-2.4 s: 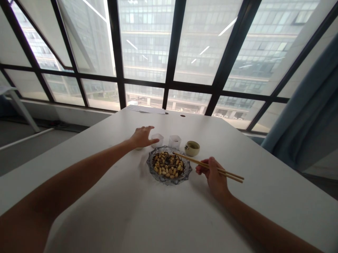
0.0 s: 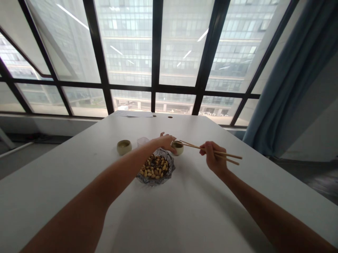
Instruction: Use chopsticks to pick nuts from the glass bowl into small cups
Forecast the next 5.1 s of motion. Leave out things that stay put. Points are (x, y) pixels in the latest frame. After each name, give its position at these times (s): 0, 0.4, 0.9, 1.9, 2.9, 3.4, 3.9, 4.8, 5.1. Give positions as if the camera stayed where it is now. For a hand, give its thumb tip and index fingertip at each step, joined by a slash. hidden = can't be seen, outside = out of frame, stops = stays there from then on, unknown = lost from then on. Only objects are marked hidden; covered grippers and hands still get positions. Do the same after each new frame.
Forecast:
pair of wooden chopsticks: (211, 151) (182, 156) (183, 152) (180, 160) (184, 151) (186, 146) (186, 161) (190, 143) (193, 141)
left hand: (175, 152)/(176, 140) (133, 137)/(136, 134) (131, 142)/(128, 138) (132, 142)/(129, 139) (134, 147)/(128, 139) (135, 155)/(131, 141) (135, 155)/(132, 141) (134, 150)/(127, 141) (135, 146)/(129, 136)
right hand: (206, 141)/(200, 151) (177, 141)/(180, 157) (173, 146)/(178, 155) (168, 155)/(175, 167) (176, 143)/(179, 153) (187, 135)/(186, 144) (178, 157)/(178, 161) (189, 133)/(186, 143) (191, 131)/(189, 141)

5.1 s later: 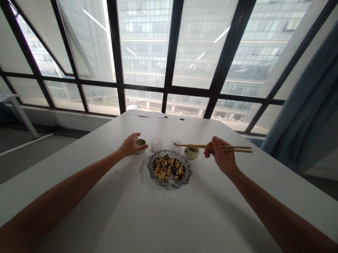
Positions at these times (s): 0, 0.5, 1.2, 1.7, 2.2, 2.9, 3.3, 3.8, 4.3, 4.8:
pair of wooden chopsticks: (213, 148) (239, 140) (235, 142) (236, 141) (203, 158) (203, 159) (202, 162) (202, 162) (202, 161) (203, 158)
left hand: (148, 146)/(142, 135) (192, 156)/(190, 143) (191, 161)/(193, 147) (192, 158)/(191, 147) (159, 140)/(157, 134) (146, 144)/(140, 137) stops
right hand: (213, 137)/(208, 147) (238, 128)/(230, 139) (229, 133)/(225, 144) (238, 128)/(225, 142) (195, 147)/(196, 160) (196, 150)/(195, 161) (193, 155)/(195, 167) (193, 154)/(194, 166) (195, 150)/(194, 162) (198, 146)/(196, 159)

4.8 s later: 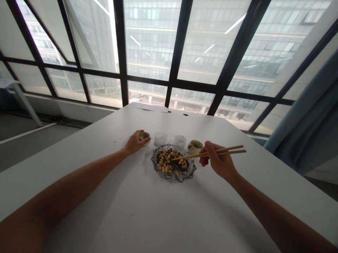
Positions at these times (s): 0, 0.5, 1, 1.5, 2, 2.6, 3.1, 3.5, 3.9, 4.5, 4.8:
pair of wooden chopsticks: (209, 154) (206, 155) (209, 149) (212, 147) (238, 138) (245, 139) (235, 143) (244, 141) (203, 153) (207, 153) (215, 164)
left hand: (150, 138)/(144, 131) (150, 138)/(144, 131) (152, 144)/(147, 132) (151, 142)/(145, 132) (163, 136)/(157, 125) (196, 158)/(198, 143) (198, 157)/(198, 142) (190, 148)/(191, 137) (156, 136)/(155, 130) (148, 142)/(141, 132) (148, 142)/(142, 133)
right hand: (205, 141)/(201, 154) (202, 144)/(199, 156) (213, 135)/(206, 148) (217, 132)/(210, 145) (242, 123)/(229, 136) (245, 126)/(234, 139) (227, 135)/(224, 145) (238, 128)/(228, 140) (195, 147)/(198, 157) (208, 142)/(201, 150) (222, 151)/(212, 160)

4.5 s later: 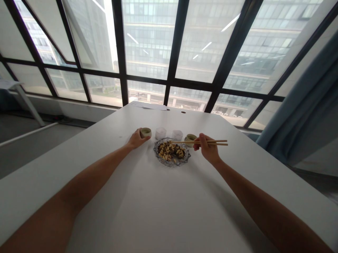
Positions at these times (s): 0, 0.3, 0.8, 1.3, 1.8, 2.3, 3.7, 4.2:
pair of wooden chopsticks: (200, 143) (207, 152) (206, 161) (205, 162) (206, 154) (206, 154) (200, 137) (200, 138)
left hand: (150, 137)/(143, 128) (150, 137)/(144, 129) (150, 139)/(144, 129) (148, 142)/(147, 130) (149, 138)/(142, 130) (154, 136)/(149, 124) (165, 135)/(164, 122) (155, 133)/(152, 127)
right hand: (200, 134)/(195, 141) (213, 141)/(205, 150) (207, 156)/(198, 158) (205, 158)/(197, 160) (213, 147)/(202, 153) (214, 147)/(203, 152) (196, 125)/(193, 139) (195, 130)/(191, 139)

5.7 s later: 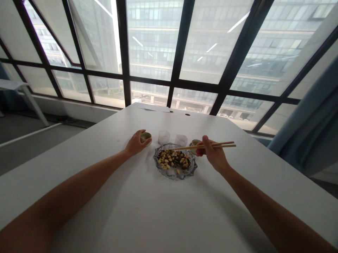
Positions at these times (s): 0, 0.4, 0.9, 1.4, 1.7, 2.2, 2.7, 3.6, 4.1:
pair of wooden chopsticks: (203, 147) (203, 148) (202, 150) (203, 148) (203, 147) (204, 147) (199, 152) (204, 148) (209, 143)
right hand: (204, 135)/(198, 145) (202, 137)/(197, 147) (198, 140)/(195, 149) (198, 138)/(195, 148) (200, 136)/(197, 147) (202, 136)/(197, 147) (190, 145)/(192, 156) (198, 138)/(197, 148) (206, 133)/(203, 143)

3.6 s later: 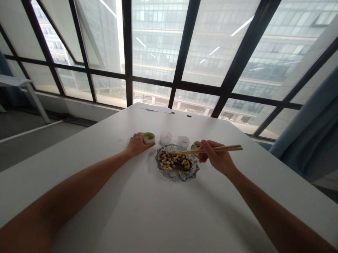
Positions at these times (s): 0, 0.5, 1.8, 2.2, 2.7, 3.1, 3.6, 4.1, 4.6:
pair of wooden chopsticks: (207, 150) (212, 146) (215, 154) (222, 146) (222, 151) (226, 145) (209, 149) (199, 155) (204, 154)
left hand: (153, 143)/(146, 136) (154, 144)/(148, 136) (153, 140)/(144, 134) (178, 141)/(176, 129) (185, 144)/(191, 128) (186, 144)/(186, 129) (159, 134)/(156, 129) (153, 142)/(145, 131) (153, 142)/(147, 131)
right hand: (201, 140)/(199, 151) (209, 135)/(206, 145) (205, 144)/(205, 154) (216, 137)/(214, 146) (211, 143)/(210, 150) (221, 133)/(213, 146) (205, 139)/(201, 151) (194, 149)/(195, 159) (197, 147)/(196, 156)

